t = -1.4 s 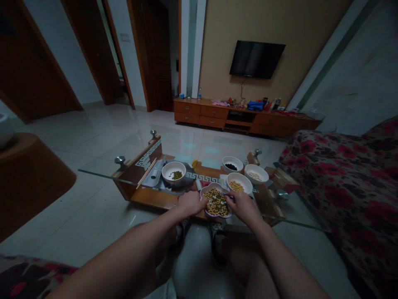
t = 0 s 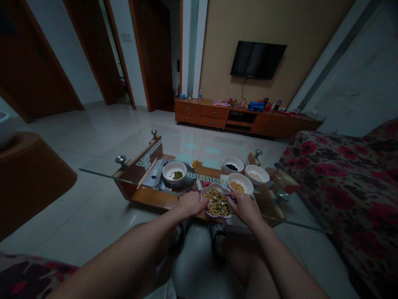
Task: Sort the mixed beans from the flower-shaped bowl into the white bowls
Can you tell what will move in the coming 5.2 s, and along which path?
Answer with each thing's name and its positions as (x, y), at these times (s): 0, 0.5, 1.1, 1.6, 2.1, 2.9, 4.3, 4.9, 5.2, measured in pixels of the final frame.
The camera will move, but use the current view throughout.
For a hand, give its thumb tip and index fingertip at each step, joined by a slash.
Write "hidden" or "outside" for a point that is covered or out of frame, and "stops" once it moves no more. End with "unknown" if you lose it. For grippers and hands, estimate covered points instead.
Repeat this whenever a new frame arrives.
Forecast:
small purple tweezers: (228, 195) (226, 195) (225, 195) (225, 196) (239, 190) (230, 197) (245, 188) (226, 195) (225, 196)
right hand: (228, 198)/(226, 196) (227, 198)/(226, 197) (227, 197)/(225, 196) (226, 198)/(224, 196) (237, 189)/(235, 185) (230, 200)/(229, 199) (244, 188)/(245, 186) (226, 198)/(224, 196) (225, 197)/(223, 196)

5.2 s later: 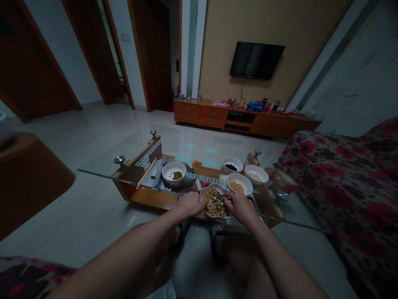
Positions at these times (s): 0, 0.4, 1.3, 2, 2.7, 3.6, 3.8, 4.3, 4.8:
small purple tweezers: (225, 196) (225, 196) (234, 190) (224, 196) (224, 195) (245, 187) (241, 188) (223, 195) (223, 195)
right hand: (225, 198)/(222, 196) (224, 197)/(222, 196) (232, 191)/(230, 189) (225, 197)/(223, 195) (224, 197)/(222, 195) (243, 188)/(244, 187) (238, 188)/(238, 187) (223, 197)/(222, 196) (223, 197)/(221, 197)

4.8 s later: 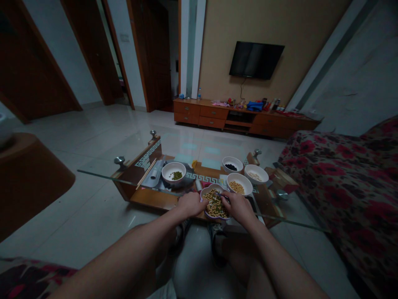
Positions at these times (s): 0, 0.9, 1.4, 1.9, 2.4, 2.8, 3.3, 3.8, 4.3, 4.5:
small purple tweezers: (223, 195) (242, 187) (223, 194) (221, 196) (220, 196) (221, 198) (217, 201) stops
right hand: (223, 197)/(221, 197) (240, 188)/(240, 185) (223, 196)/(221, 194) (221, 197)/(219, 196) (220, 198)/(218, 197) (222, 199)/(219, 199) (220, 204)/(217, 203) stops

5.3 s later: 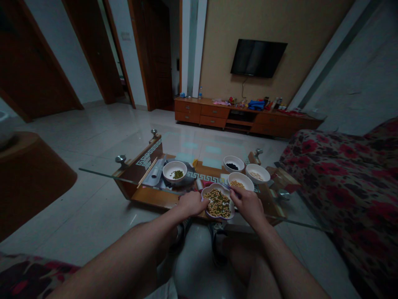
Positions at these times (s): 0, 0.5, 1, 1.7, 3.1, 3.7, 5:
small purple tweezers: (234, 190) (239, 190) (227, 194) (226, 195) (224, 195) (239, 187) (222, 193)
right hand: (231, 192)/(228, 187) (236, 190)/(235, 187) (228, 197)/(226, 194) (227, 197)/(224, 193) (225, 196)/(223, 195) (237, 188)/(235, 184) (223, 195)/(220, 194)

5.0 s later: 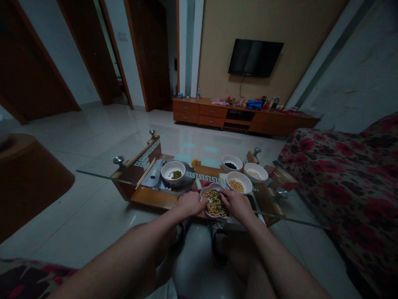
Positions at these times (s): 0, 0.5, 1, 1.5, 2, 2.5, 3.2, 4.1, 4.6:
small purple tweezers: (221, 193) (221, 193) (221, 193) (237, 186) (229, 193) (220, 198) (221, 199) (245, 184) (231, 194)
right hand: (221, 195)/(219, 194) (221, 194)/(219, 193) (221, 194)/(220, 194) (236, 187)/(234, 183) (227, 194)/(225, 192) (222, 201)/(219, 199) (222, 200)/(220, 200) (244, 185)/(245, 182) (230, 196)/(229, 195)

